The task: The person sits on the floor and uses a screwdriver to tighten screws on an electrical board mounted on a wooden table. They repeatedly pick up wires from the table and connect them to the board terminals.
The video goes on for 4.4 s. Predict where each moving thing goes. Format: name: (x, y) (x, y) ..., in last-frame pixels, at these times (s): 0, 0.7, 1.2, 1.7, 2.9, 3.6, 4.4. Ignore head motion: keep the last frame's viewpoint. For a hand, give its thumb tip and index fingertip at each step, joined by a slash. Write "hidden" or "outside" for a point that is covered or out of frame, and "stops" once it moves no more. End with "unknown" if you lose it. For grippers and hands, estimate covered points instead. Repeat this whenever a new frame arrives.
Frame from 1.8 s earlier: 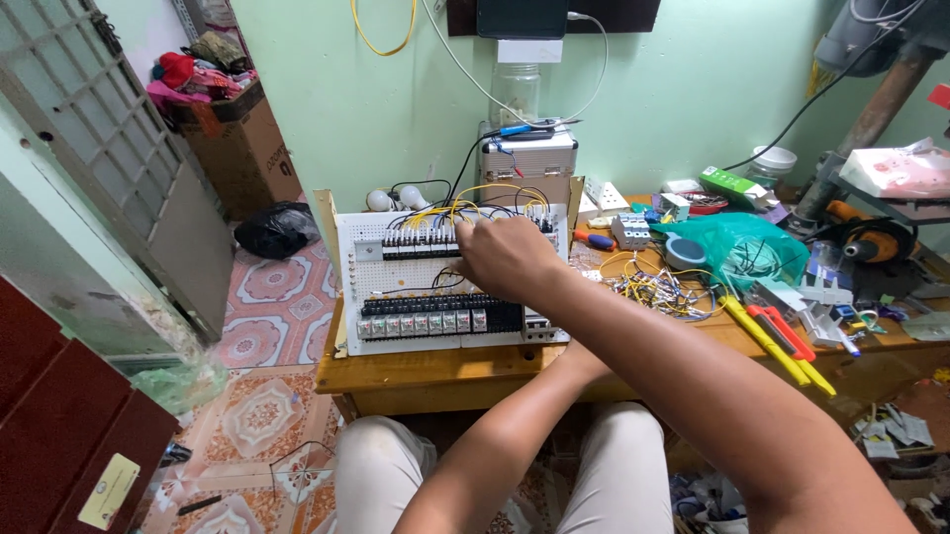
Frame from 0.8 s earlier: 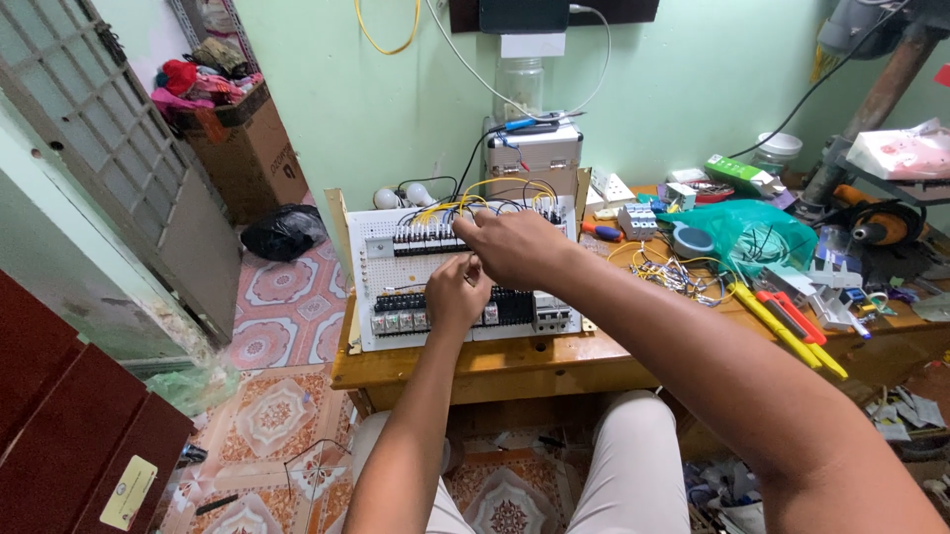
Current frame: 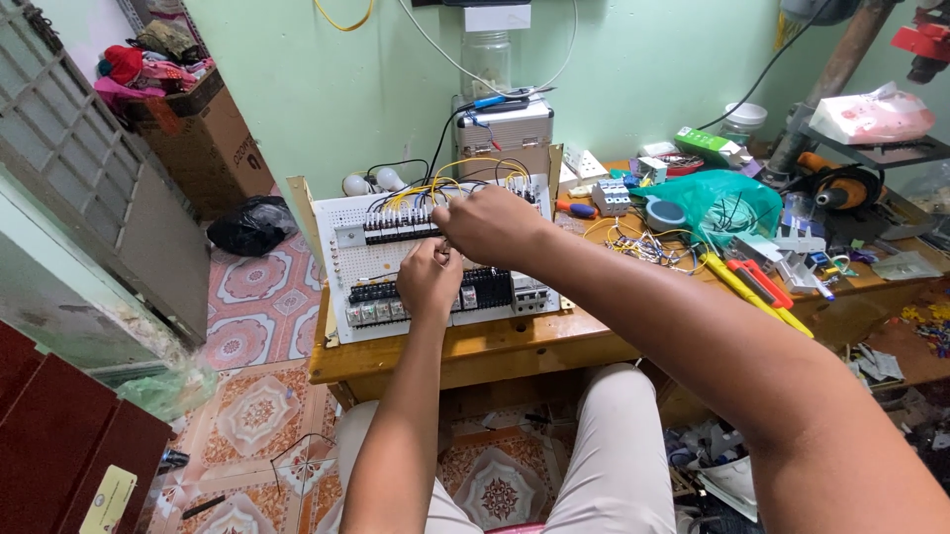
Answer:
screwdriver with orange-capped handle: hidden hidden hidden hidden (680, 312) (573, 226) (472, 233)
right hand: (456, 235)/(455, 223) (459, 229)/(472, 219) (448, 232)/(454, 216) (447, 234)/(452, 224) (664, 317)/(669, 313) (563, 242)/(564, 225) (467, 242)/(467, 233)

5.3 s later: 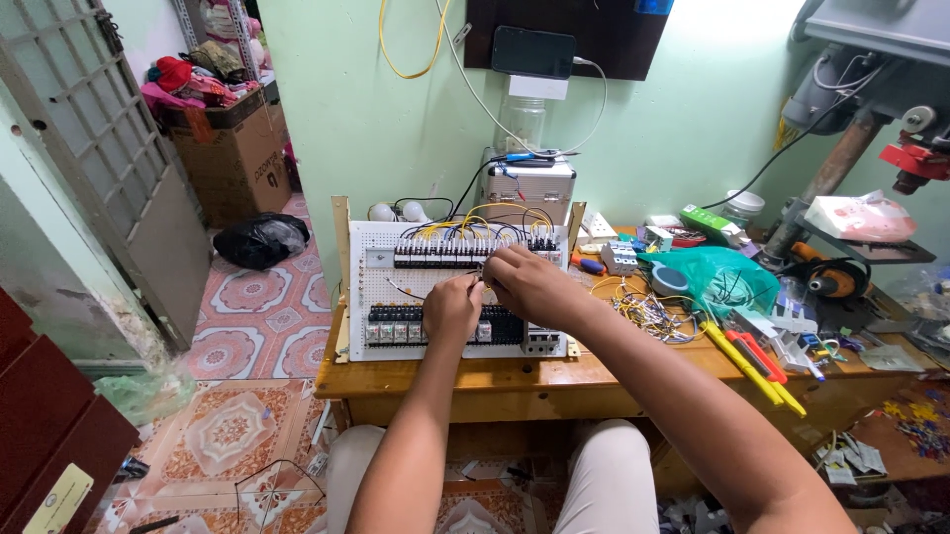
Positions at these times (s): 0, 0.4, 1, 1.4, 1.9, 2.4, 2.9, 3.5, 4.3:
screwdriver with orange-capped handle: (487, 273) (497, 250) hidden hidden hidden hidden hidden hidden hidden
short black wire with white ends: (410, 294) (413, 293) (411, 294) (411, 296) (415, 294) (413, 291) (434, 295) (476, 290) (476, 290)
left hand: (480, 284)/(476, 279) (479, 285)/(475, 281) (470, 289)/(472, 300) (478, 289)/(480, 293) (480, 287)/(478, 285) (477, 291)/(475, 299) (504, 300)/(504, 298) (670, 371)/(663, 367) (670, 372)/(677, 344)
right hand: (493, 285)/(489, 279) (490, 250)/(495, 243) (473, 282)/(469, 269) (490, 273)/(475, 260) (495, 277)/(482, 261) (506, 269)/(495, 262) (501, 272)/(486, 258) (505, 271)/(496, 259) (506, 282)/(501, 267)

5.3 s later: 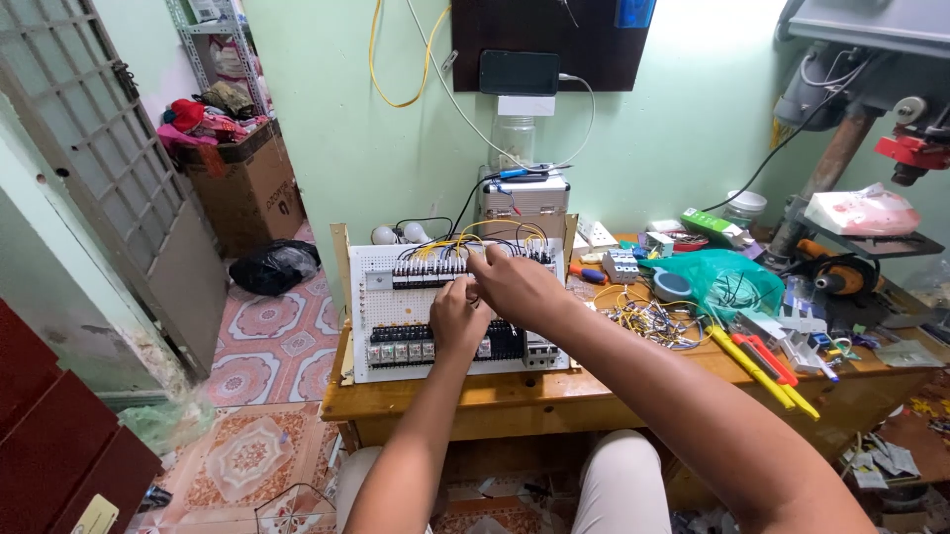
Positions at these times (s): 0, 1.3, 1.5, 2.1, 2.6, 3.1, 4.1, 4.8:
screwdriver with orange-capped handle: hidden (503, 278) (502, 281) (495, 285) (488, 288) (475, 280) (483, 278) (489, 271)
left hand: (483, 294)/(478, 295) (477, 300)/(476, 304) (477, 299)/(475, 304) (470, 288)/(468, 279) (503, 287)/(500, 279) (493, 273)/(485, 268) (506, 280)/(479, 268) (497, 270)/(501, 255)
right hand: (481, 286)/(476, 270) (500, 283)/(499, 269) (500, 285)/(499, 271) (482, 300)/(479, 288) (486, 312)/(490, 299) (472, 304)/(477, 318) (470, 306)/(479, 312) (476, 302)/(486, 311)

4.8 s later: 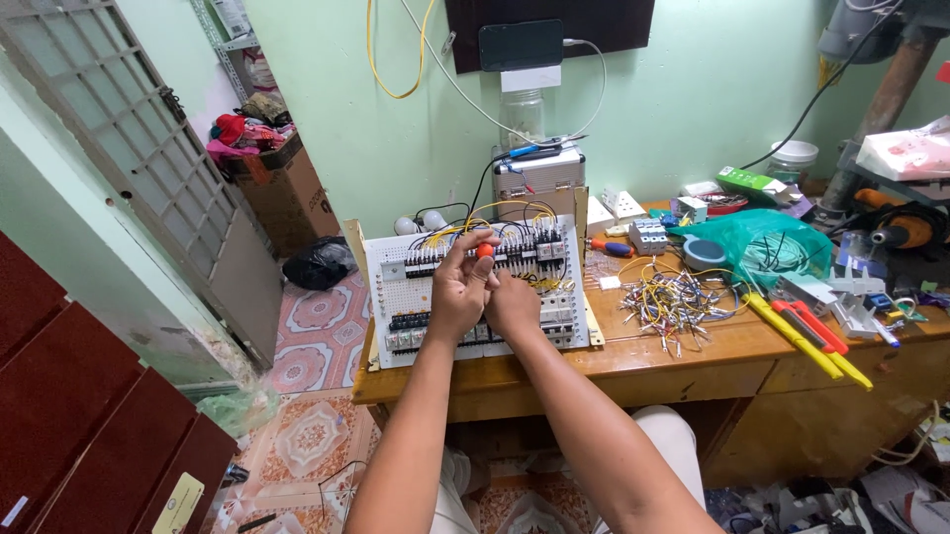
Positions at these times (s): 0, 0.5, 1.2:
left hand: (491, 251)/(495, 235) (496, 253)/(495, 238) (495, 257)/(495, 259)
right hand: (487, 284)/(499, 292) (494, 282)/(503, 285) (592, 256)/(585, 264)

